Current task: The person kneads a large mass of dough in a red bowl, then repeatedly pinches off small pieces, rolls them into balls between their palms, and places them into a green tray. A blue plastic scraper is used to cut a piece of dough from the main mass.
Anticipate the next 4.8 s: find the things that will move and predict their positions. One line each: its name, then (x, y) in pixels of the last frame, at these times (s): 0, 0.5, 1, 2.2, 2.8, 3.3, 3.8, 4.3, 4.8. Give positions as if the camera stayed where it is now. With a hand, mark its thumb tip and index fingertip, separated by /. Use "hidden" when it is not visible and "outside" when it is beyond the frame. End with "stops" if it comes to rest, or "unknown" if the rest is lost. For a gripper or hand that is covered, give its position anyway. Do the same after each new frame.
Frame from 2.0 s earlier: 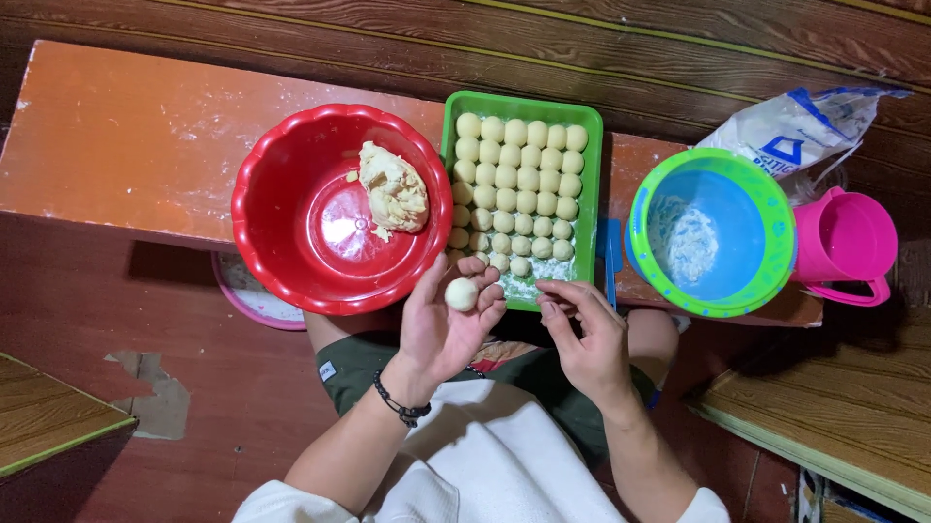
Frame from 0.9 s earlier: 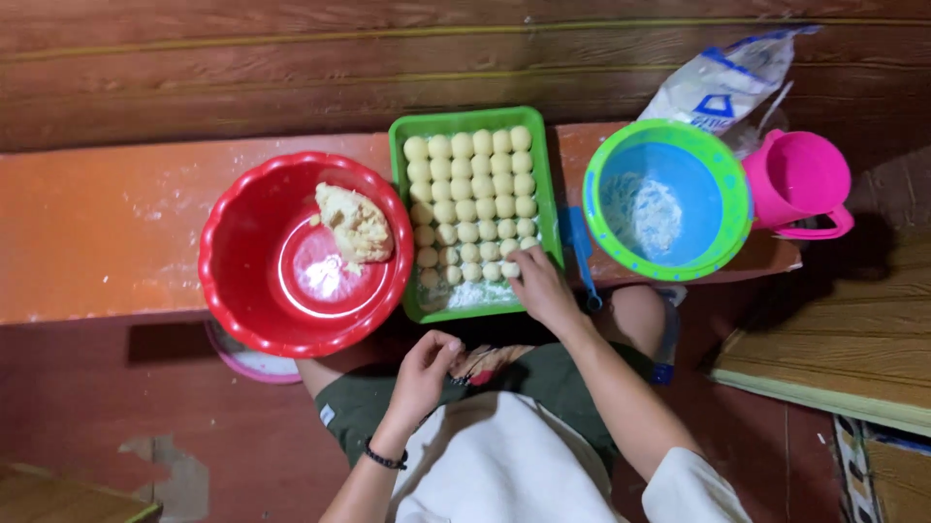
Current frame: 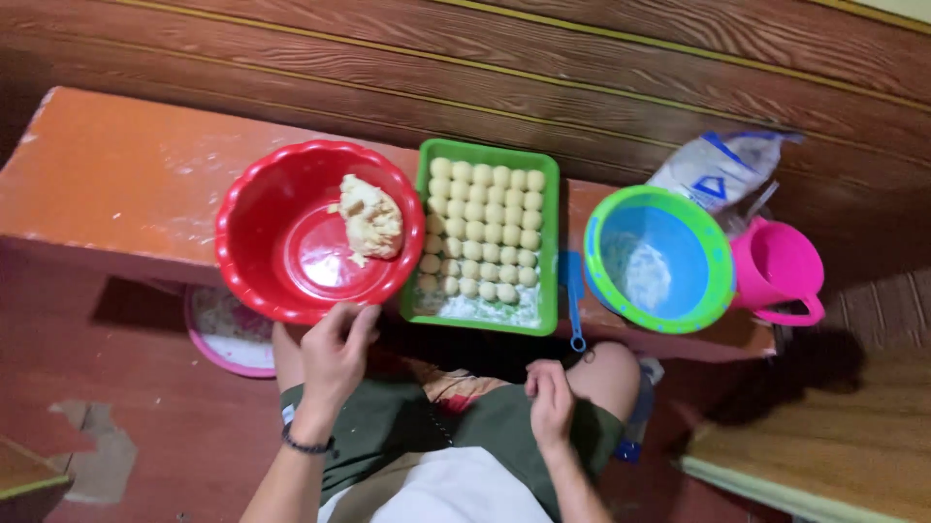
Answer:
large mass of dough: (371, 219) (371, 219) (385, 215) (352, 223) (365, 222) (353, 203) (313, 217) (339, 209) (346, 252)
left hand: (368, 309)/(371, 317) (379, 303)/(379, 282) (410, 219)/(373, 194) (339, 184)/(334, 163) (352, 236)/(337, 188) (323, 214)/(310, 193) (280, 199)/(291, 196) (269, 185)/(303, 185) (273, 187)/(303, 213)
right hand: (547, 373)/(532, 370) (515, 408)/(504, 388) (522, 377)/(518, 357) (352, 223)/(341, 196) (346, 205)/(337, 182) (370, 179)/(356, 153) (358, 228)/(355, 192) (332, 201)/(352, 165) (349, 181)/(333, 199)

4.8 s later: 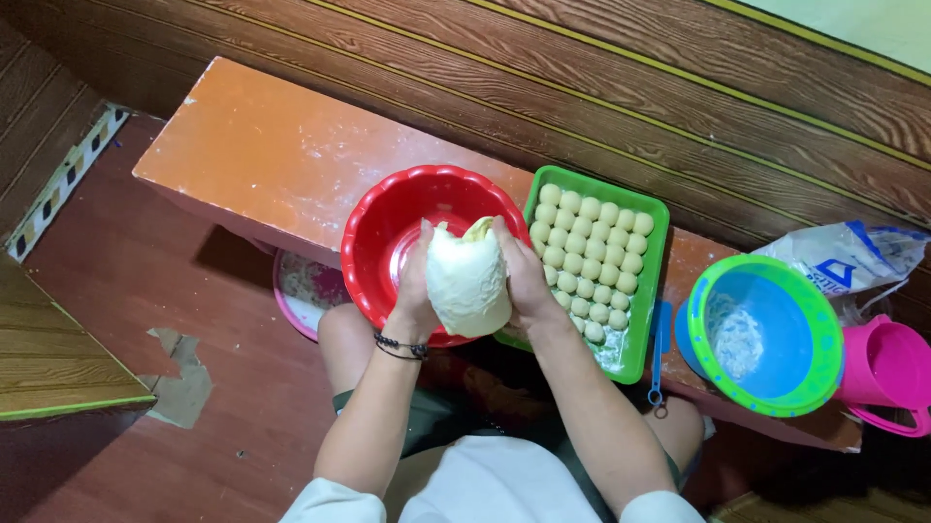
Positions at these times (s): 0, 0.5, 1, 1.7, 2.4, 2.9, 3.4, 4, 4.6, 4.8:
large mass of dough: (467, 279) (458, 271) (459, 257) (472, 269) (489, 267) (468, 256) (467, 245) (473, 264) (479, 259) (484, 261)
left hand: (433, 218)/(457, 249) (413, 197)/(445, 217) (477, 275)/(434, 222) (449, 233)/(454, 239) (414, 216)/(445, 205) (488, 260)/(450, 208) (456, 245)/(440, 198) (444, 223)/(453, 227) (404, 211)/(445, 201) (447, 240)/(451, 208)
right hand: (492, 218)/(471, 230) (503, 226)/(482, 228) (505, 231)/(498, 226) (493, 231)/(484, 225) (545, 222)/(519, 226) (498, 234)/(503, 204) (495, 234)/(493, 196) (513, 215)/(487, 232) (535, 218)/(510, 216) (538, 238)/(517, 218)

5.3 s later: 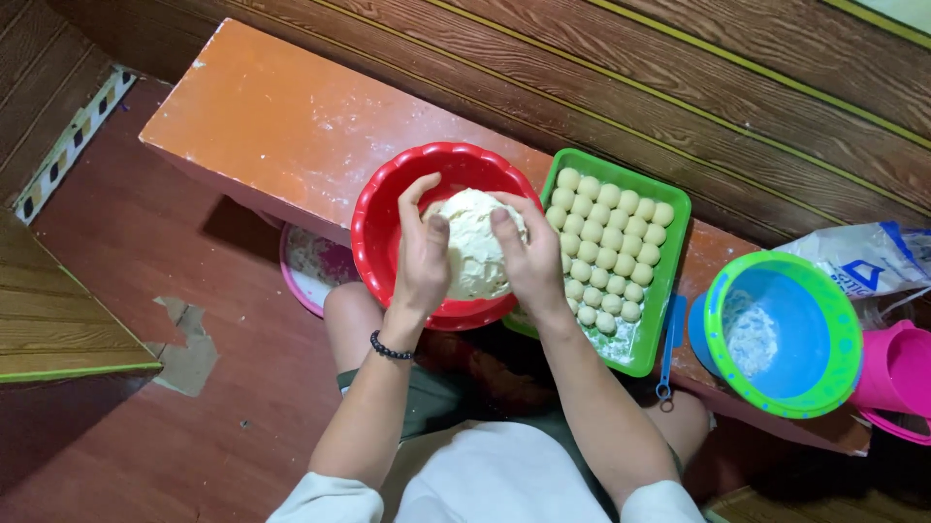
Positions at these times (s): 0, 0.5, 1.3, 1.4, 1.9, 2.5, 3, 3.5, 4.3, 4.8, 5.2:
large mass of dough: (476, 243) (473, 239) (471, 252) (466, 246) (457, 231) (451, 246) (454, 222) (430, 214) (444, 217) (453, 216) (444, 221)
blue plastic scraper: (671, 341) (671, 341) (671, 341) (671, 341) (671, 341) (671, 341) (673, 340) (686, 371) (500, 215) (500, 190) (486, 194)
left hand: (450, 218)/(441, 171) (459, 219)/(459, 205) (419, 191)/(454, 209) (420, 190)/(447, 195) (482, 208)/(462, 202) (480, 204)/(452, 204) (456, 219)/(461, 220) (413, 206)/(426, 203) (457, 206)/(452, 188) stops
right hand: (495, 213)/(493, 194) (492, 222)/(498, 182) (519, 193)/(484, 198) (511, 195)/(483, 181) (439, 271)/(463, 200) (489, 258)/(496, 221) (647, 390)/(664, 360) (686, 412)/(693, 396) (494, 242)/(480, 239) (484, 224)/(469, 225) (471, 228)/(457, 234)

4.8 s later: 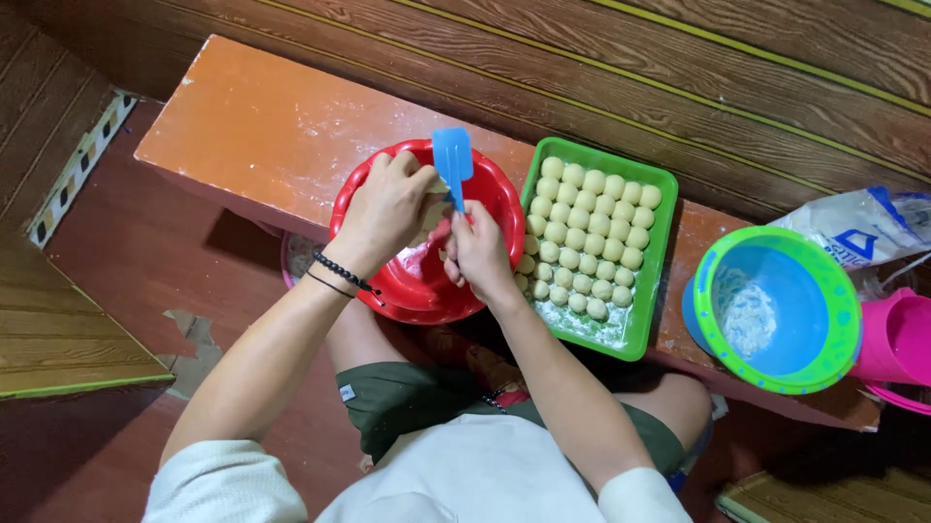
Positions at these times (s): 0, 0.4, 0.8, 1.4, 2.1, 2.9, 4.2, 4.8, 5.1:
large mass of dough: (429, 211) (420, 217) (406, 215) (396, 214) (382, 216) (380, 217) (388, 232) stops
blue plastic scraper: (455, 177) (444, 184) (429, 221) (415, 237) (413, 223) (401, 246) (670, 309) (676, 318) (674, 307)
small piece of dough: hidden hidden hidden hidden hidden (396, 159) (454, 220) (551, 352) (587, 364)
left hand: (432, 199)/(424, 189) (430, 195)/(423, 189) (418, 187)/(413, 175) (419, 187)/(412, 174) (393, 170)/(390, 159) (404, 174)/(400, 157) (461, 234)/(456, 197) (557, 339)/(563, 327) (592, 350)/(591, 330)
right hand: (458, 216)/(444, 218) (446, 221)/(433, 228) (427, 244)/(419, 249) (406, 250)/(401, 254) (391, 251)/(384, 257) (379, 269)/(373, 270) (638, 333)/(638, 333) (657, 361)/(692, 341) (588, 385)/(612, 351)

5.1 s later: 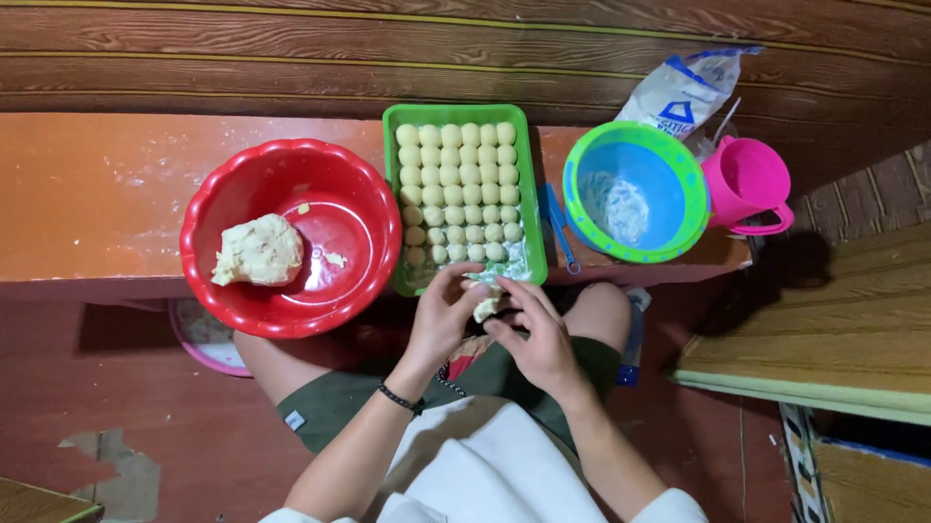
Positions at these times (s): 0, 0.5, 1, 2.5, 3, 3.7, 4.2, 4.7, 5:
small piece of dough: (486, 299) (490, 289) (470, 279) (486, 244) (494, 249) (490, 258) (496, 250) (498, 264) (500, 253)
left hand: (485, 284)/(480, 267) (491, 289)/(490, 278) (472, 272)/(472, 262) (481, 247)/(475, 231) (490, 259)/(484, 238) (481, 260)/(481, 245) (497, 257)/(485, 239) (489, 263)/(491, 234) (491, 256)/(489, 242)
right hand: (494, 318)/(503, 278) (502, 293)/(500, 275) (483, 276)/(476, 260) (507, 247)/(497, 241) (509, 253)/(504, 240) (514, 250)/(504, 246) (499, 260)/(512, 251) (515, 260)/(502, 268) (525, 245)/(519, 238)

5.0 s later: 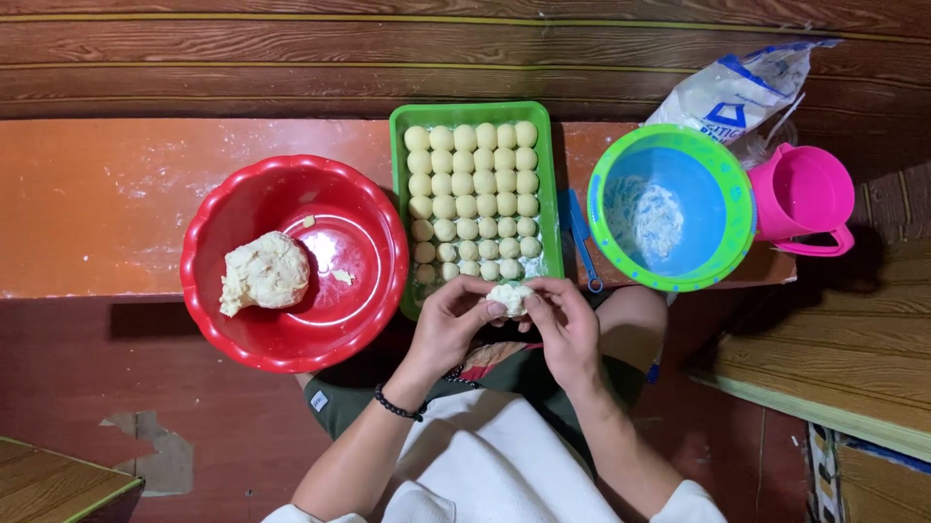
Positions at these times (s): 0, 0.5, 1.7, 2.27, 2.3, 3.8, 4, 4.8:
left hand: (499, 304)/(498, 285) (489, 280)/(502, 258) (446, 258)/(498, 242) (439, 280)/(513, 240) (439, 277)/(510, 243) (478, 257)/(523, 246) (508, 298)/(519, 257) (494, 306)/(493, 297)
right hand: (536, 294)/(531, 283) (515, 311)/(511, 299) (422, 393)/(422, 296) (441, 393)/(443, 289) (430, 409)/(428, 305) (494, 312)/(508, 276) (532, 293)/(527, 272) (511, 307)/(508, 287)

